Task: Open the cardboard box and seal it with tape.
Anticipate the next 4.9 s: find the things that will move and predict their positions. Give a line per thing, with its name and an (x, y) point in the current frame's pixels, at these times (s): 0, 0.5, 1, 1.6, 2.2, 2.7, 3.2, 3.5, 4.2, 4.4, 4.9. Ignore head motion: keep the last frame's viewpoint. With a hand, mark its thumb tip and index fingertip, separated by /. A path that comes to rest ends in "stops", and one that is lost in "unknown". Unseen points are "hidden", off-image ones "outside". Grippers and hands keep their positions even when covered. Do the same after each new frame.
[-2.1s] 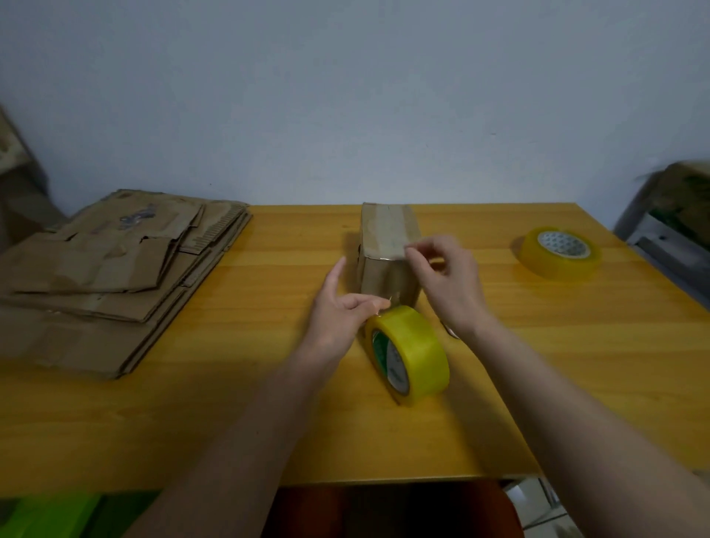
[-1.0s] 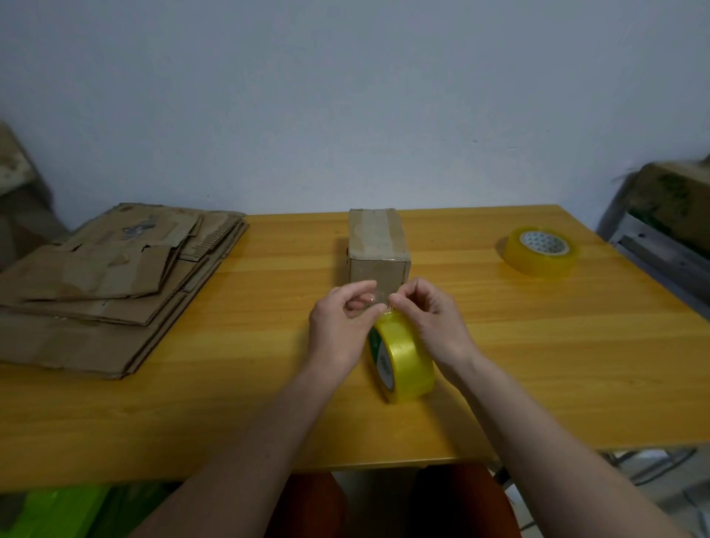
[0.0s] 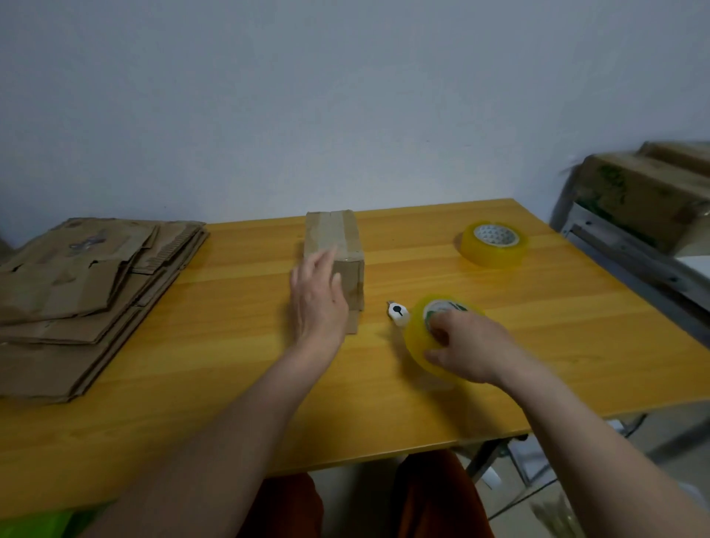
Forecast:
small cardboard box: (335, 263) (334, 270) (318, 296) (314, 297) (316, 296) stops
yellow tape roll with green and white core: (444, 333) (463, 339) (463, 339) (463, 339) (463, 339) (463, 339) (463, 339) (459, 349) (404, 339) (385, 343) (388, 303)
left hand: (331, 271)/(329, 242) (320, 291)/(324, 259) (303, 303)/(294, 302) (311, 309)/(315, 297) (312, 304)/(313, 301) (322, 308)/(323, 292) (334, 304)/(324, 296) (404, 334)/(395, 335) (373, 329)/(369, 330) (346, 317)/(345, 324) (318, 298)/(320, 313)
right hand: (425, 346)/(440, 345) (346, 290)/(347, 246) (329, 315)/(326, 283) (321, 277)/(304, 269) (291, 249)/(294, 236) (294, 236)/(305, 250) (396, 259)/(388, 250) (431, 322)/(442, 309) (403, 363)/(402, 341) (378, 366)/(385, 342) (387, 312)/(395, 289)

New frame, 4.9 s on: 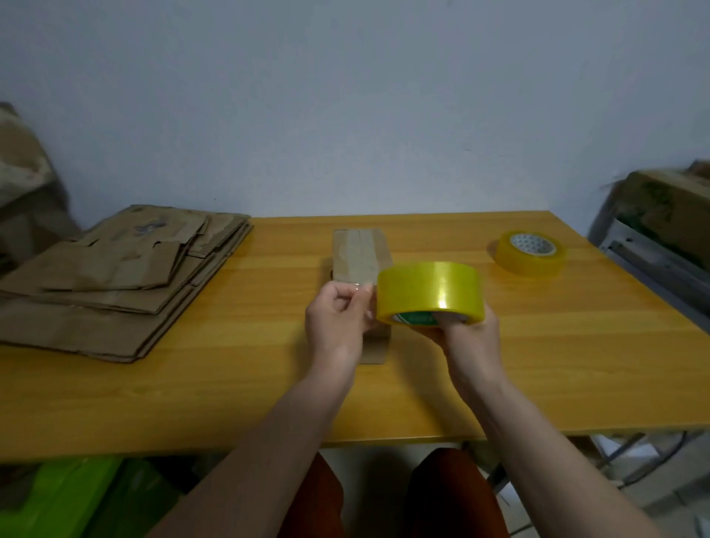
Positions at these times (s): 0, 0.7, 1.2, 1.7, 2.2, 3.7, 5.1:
small cardboard box: (361, 277) (361, 277) (361, 277) (356, 283) (350, 270) (391, 269) (391, 269)
yellow tape roll with green and white core: (430, 294) (455, 301) (445, 286) (423, 301) (371, 322) (347, 313) (347, 338)
small white box cutter: (434, 306) (434, 306) (434, 306) (434, 306) hidden (354, 255) (364, 268)
left hand: (364, 285)/(366, 299) (310, 276)/(312, 295) (314, 267)/(313, 286) (318, 284)/(308, 299) (361, 279)/(332, 267) (352, 294)/(350, 299) (352, 295)/(335, 250)
right hand: (427, 304)/(436, 283) (485, 309)/(478, 281) (473, 288)/(468, 267) (452, 302)/(447, 283) (380, 338)/(384, 314) (356, 254)/(364, 269) (366, 275)/(370, 270)

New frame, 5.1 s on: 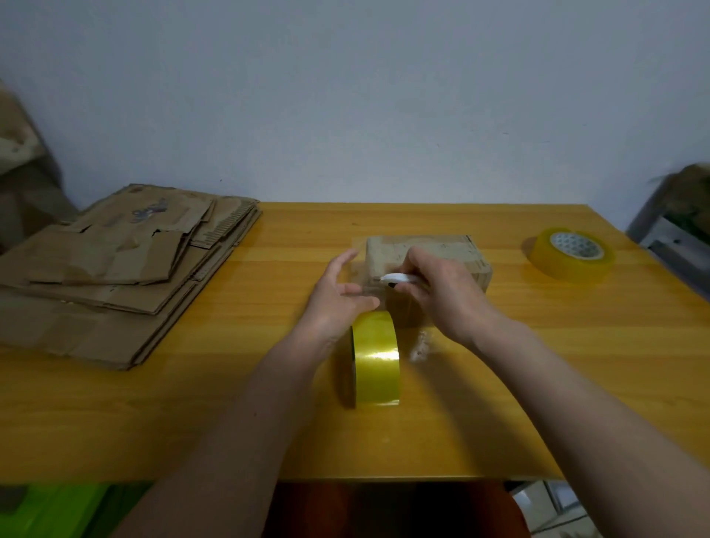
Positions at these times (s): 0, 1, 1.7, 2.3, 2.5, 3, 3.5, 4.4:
small cardboard box: (427, 276) (427, 276) (424, 274) (428, 274) (428, 274) (428, 274) (428, 274) (371, 306)
yellow tape roll with green and white core: (375, 358) (374, 355) (371, 361) (376, 367) (380, 368) (396, 364) (459, 347) (529, 370)
small white box cutter: (399, 278) (435, 341) (457, 346) stops
left hand: (379, 304)/(360, 250) (381, 305)/(381, 257) (382, 311)/(349, 280) (352, 295)/(326, 262) (364, 305)/(353, 277) (387, 312)/(384, 308) (435, 297)/(445, 296) (353, 266)/(360, 284)
right hand: (397, 283)/(402, 278) (431, 343)/(433, 335) (370, 267)/(358, 255) (367, 302)/(370, 312) (371, 300)/(374, 312) (393, 303)/(391, 313) (433, 342)/(465, 298) (379, 268)/(370, 266)

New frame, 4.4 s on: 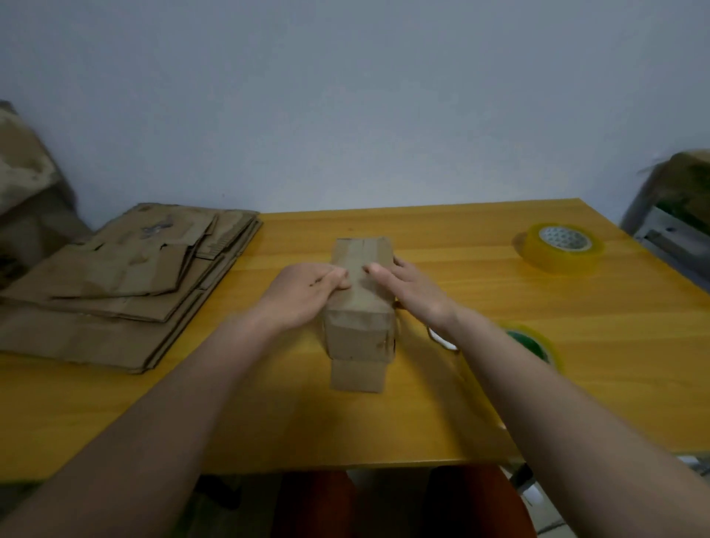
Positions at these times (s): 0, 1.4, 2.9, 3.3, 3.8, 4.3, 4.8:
small cardboard box: (362, 304) (350, 300) (321, 308) (323, 296) (329, 309) (366, 315) (371, 315)
left hand: (342, 267)/(351, 284) (355, 344)/(345, 295) (379, 280)/(338, 254) (323, 292)/(345, 282) (359, 296)/(331, 275) (374, 298)/(334, 254) (395, 344)/(389, 299)
right hand: (366, 268)/(359, 267) (347, 330)/(348, 277) (388, 291)/(392, 258) (441, 304)/(437, 267) (352, 275)/(365, 273) (352, 260)/(356, 244) (347, 252)/(362, 257)

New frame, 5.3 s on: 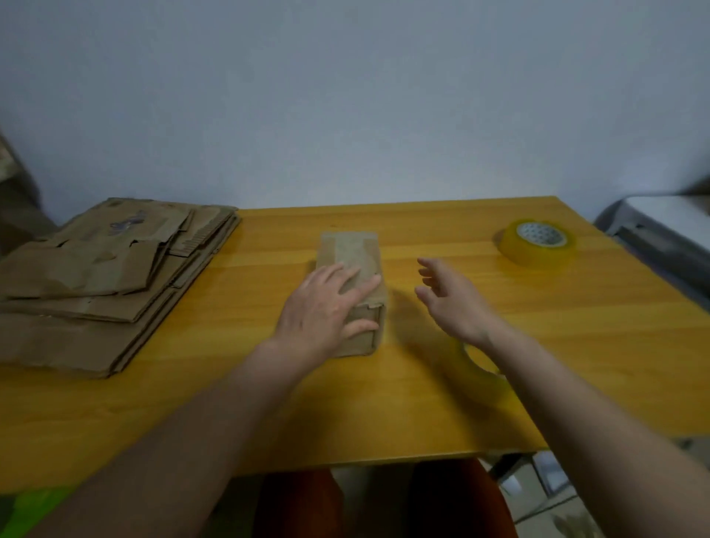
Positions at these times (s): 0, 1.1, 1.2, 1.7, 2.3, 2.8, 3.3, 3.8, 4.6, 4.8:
small cardboard box: (349, 292) (346, 286) (346, 286) (346, 286) (346, 286) (346, 286) (345, 286) (339, 279) (369, 276) (371, 275)
yellow tape roll with green and white core: (490, 366) (435, 355) (432, 352) (452, 324) (449, 315) (447, 286) (419, 312) (398, 328) (339, 350) (339, 350)
small white box cutter: (441, 293) (441, 293) (441, 293) (441, 293) (441, 293) (441, 293) (441, 293) (441, 293) (446, 310) (447, 314)
left hand: (378, 322)/(377, 271) (406, 345)/(406, 347) (390, 330)/(391, 338) (332, 323)/(335, 327) (290, 322)/(297, 320) (282, 287)/(293, 293) (302, 302)/(299, 300) (288, 287)/(300, 271) (348, 299)/(334, 241) (347, 297)/(338, 239)
right hand: (412, 287)/(416, 259) (422, 381)/(418, 350) (420, 387)/(418, 333) (465, 334)/(466, 293) (474, 332)/(469, 303) (477, 290)/(474, 266) (446, 313)/(441, 292) (402, 325)/(415, 311) (438, 308)/(430, 289) (445, 309)/(429, 289)

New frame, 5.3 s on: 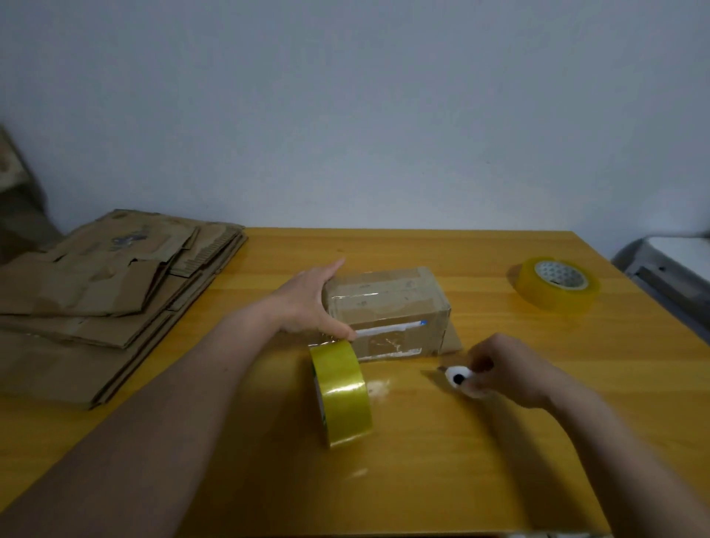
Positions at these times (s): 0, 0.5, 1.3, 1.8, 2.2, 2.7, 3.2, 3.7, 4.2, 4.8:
small cardboard box: (388, 314) (399, 313) (365, 312) (376, 305) (388, 299) (403, 325) (397, 315) stops
yellow tape roll with green and white core: (341, 393) (339, 386) (340, 411) (349, 398) (355, 424) (366, 435) (360, 413) (354, 391) (363, 421) (371, 418)
small white box cutter: (464, 380) (358, 314) (374, 260) (431, 287) (441, 248) (450, 271) (361, 287) (352, 278) (354, 270) (363, 265)
left hand: (356, 338)/(345, 259) (347, 334)/(312, 305) (363, 371)/(345, 345) (355, 343)/(355, 350) (363, 354)/(338, 329) (359, 338)/(343, 368) (356, 333)/(355, 362) (364, 378)/(338, 334) (364, 373)/(364, 397) (367, 362)/(352, 302)
right hand: (464, 383)/(474, 385) (351, 309)/(352, 314) (372, 259)/(375, 266) (425, 287)/(417, 300) (436, 245)/(432, 263) (442, 276)/(450, 284) (362, 287)/(376, 302) (354, 278)/(365, 286) (357, 271)/(365, 280) (361, 266)/(374, 275)

